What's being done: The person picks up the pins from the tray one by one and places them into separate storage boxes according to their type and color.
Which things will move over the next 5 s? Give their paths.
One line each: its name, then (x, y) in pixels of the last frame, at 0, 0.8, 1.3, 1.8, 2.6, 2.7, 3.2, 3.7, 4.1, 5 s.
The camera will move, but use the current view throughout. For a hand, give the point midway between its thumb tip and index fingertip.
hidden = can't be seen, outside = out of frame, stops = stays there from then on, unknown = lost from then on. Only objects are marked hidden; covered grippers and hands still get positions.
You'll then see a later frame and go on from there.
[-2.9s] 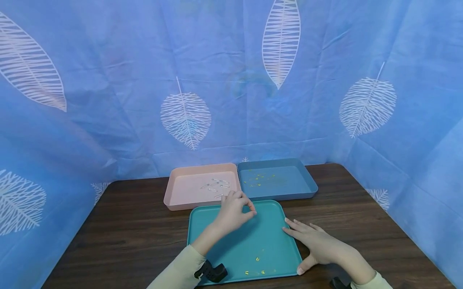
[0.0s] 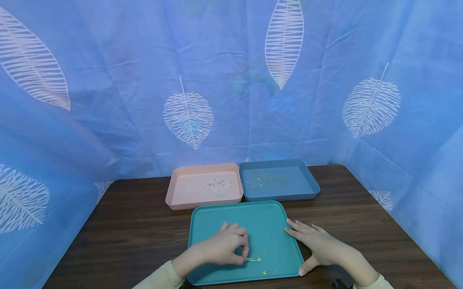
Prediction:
gold safety pin: (251, 259) (255, 232) (259, 210) (262, 194) (259, 178) (258, 177) hidden hidden hidden hidden
left hand: (249, 261) (254, 234) (259, 211) (263, 195) (261, 177) (260, 176) (256, 171) (253, 172) (254, 172) (257, 177)

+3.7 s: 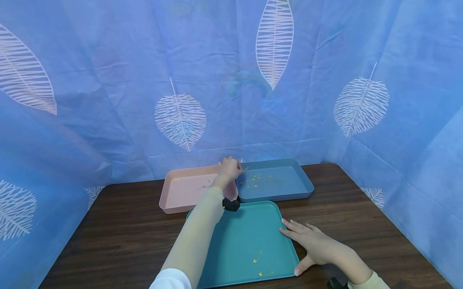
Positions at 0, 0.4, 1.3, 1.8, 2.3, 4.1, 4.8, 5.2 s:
left hand: (247, 172) (248, 172) (251, 178) (251, 191) (250, 206) (260, 259) (259, 259) (261, 250)

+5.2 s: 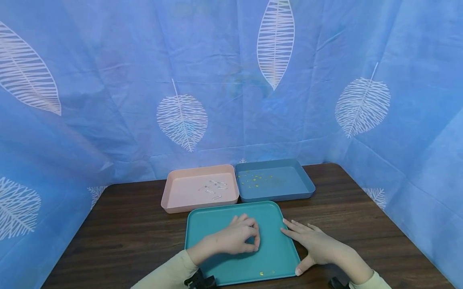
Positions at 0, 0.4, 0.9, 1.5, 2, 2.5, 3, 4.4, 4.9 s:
gold safety pin: (259, 249) (262, 233) (270, 212) (273, 193) (273, 186) (271, 180) (268, 178) hidden hidden
left hand: (262, 250) (266, 234) (274, 213) (277, 195) (278, 187) (275, 181) (273, 178) (271, 189) (267, 204)

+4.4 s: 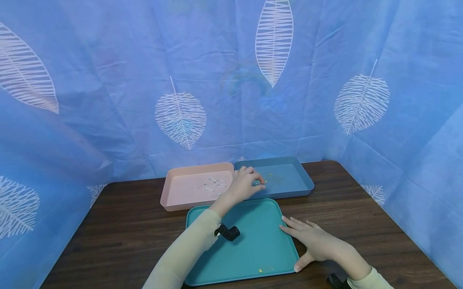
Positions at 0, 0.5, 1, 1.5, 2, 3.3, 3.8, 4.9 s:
gold safety pin: (266, 270) (266, 270) (266, 270) (266, 270) (266, 270) (265, 269) (259, 249) (268, 209)
left hand: (270, 187) (266, 202) (264, 217) (265, 239) (267, 261) (264, 268) (258, 249) (267, 208)

